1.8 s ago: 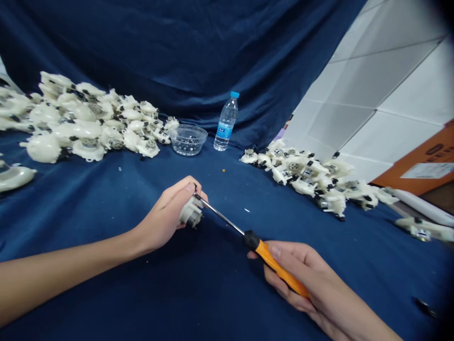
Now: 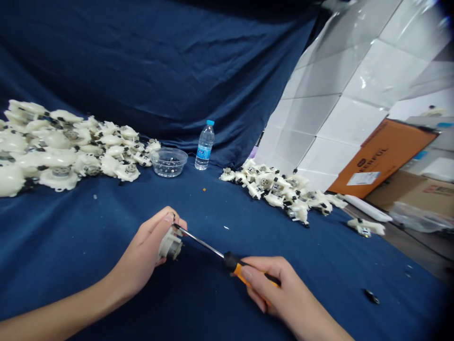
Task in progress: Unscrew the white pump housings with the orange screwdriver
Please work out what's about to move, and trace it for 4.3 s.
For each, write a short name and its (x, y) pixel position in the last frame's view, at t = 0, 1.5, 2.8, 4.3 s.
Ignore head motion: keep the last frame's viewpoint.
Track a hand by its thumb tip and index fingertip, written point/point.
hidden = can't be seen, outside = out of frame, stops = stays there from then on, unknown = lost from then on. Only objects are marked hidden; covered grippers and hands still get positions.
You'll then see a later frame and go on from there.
orange screwdriver: (238, 266) (239, 259) (241, 262) (232, 276)
white pump housing: (170, 243) (168, 236) (169, 239) (164, 230)
left hand: (177, 212)/(183, 230) (171, 209)/(177, 222) (171, 210)/(182, 226) (172, 203)/(172, 207)
right hand: (237, 264)/(231, 280) (256, 246)/(237, 251) (242, 271)/(238, 259) (232, 279)/(227, 277)

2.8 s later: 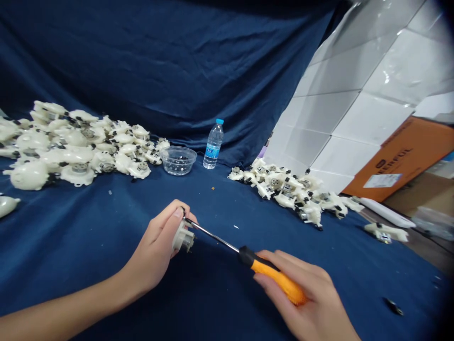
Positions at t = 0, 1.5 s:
orange screwdriver: (255, 262) (245, 276)
white pump housing: (183, 236) (177, 227)
left hand: (185, 207)/(195, 224) (186, 200)/(185, 205)
right hand: (257, 271)/(252, 259) (246, 279)/(240, 277)

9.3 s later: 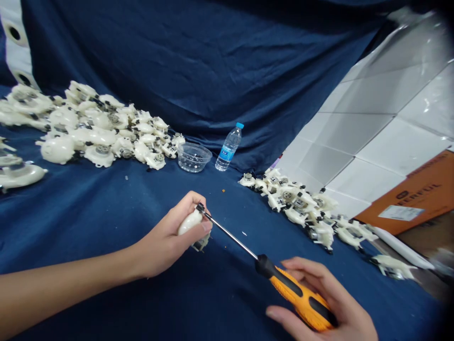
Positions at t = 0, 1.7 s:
left hand: (214, 218)/(208, 216) (213, 225)/(205, 227)

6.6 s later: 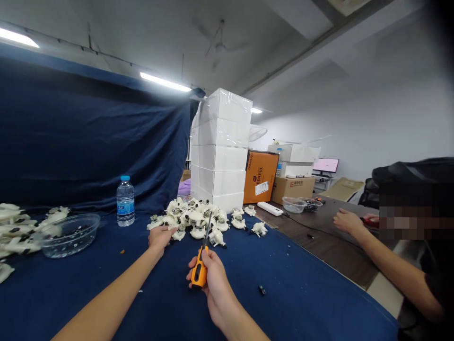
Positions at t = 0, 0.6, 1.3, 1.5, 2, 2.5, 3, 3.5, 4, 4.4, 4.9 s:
orange screwdriver: (201, 262) (193, 267) (179, 276) (177, 275) (176, 276) (173, 276) (169, 278) (164, 278) (147, 292) (145, 295) (145, 299)
white pump housing: (177, 233) (133, 266) (119, 273) (118, 275) (116, 275) (116, 275) (114, 275) (116, 275) (122, 304) (130, 307) (130, 311)
left hand: (172, 224)/(171, 226) (133, 259)/(133, 259) (113, 262)/(126, 256) (110, 261)/(127, 256) (114, 262)/(126, 258) (117, 262)/(127, 258) (120, 267)/(127, 257) (118, 266)/(126, 259) (131, 293)/(140, 280) (138, 298)/(145, 288) (135, 300)/(145, 287)
right hand: (205, 250)/(200, 253) (194, 255)/(189, 257) (176, 262)/(175, 265) (174, 263)/(174, 265) (174, 263)/(173, 267) (171, 264)/(168, 271) (167, 267)/(166, 273) (161, 272)/(161, 277) (144, 300)/(144, 291) (139, 310)/(141, 288) (135, 313)/(138, 288)

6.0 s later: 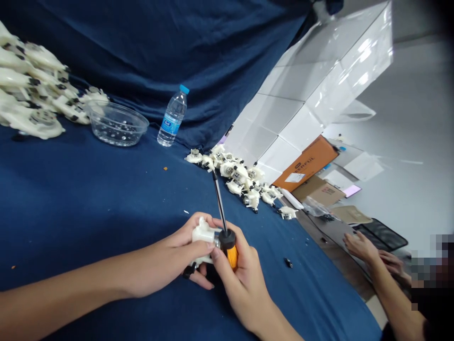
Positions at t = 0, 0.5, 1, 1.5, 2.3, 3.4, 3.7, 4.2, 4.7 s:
left hand: (219, 242)/(224, 228) (215, 240)/(221, 228) (216, 236)/(219, 226) (215, 235)/(214, 221) (217, 242)/(220, 227) (218, 248)/(215, 223) (216, 247)/(215, 224) (214, 239)/(211, 222) (215, 234)/(217, 218)
right hand: (212, 246)/(210, 224) (212, 248)/(210, 224) (212, 248)/(211, 221) (215, 249)/(218, 221) (216, 257)/(216, 222) (216, 258)/(212, 227) (217, 256)/(211, 228) (220, 254)/(221, 221) (214, 261)/(224, 220)

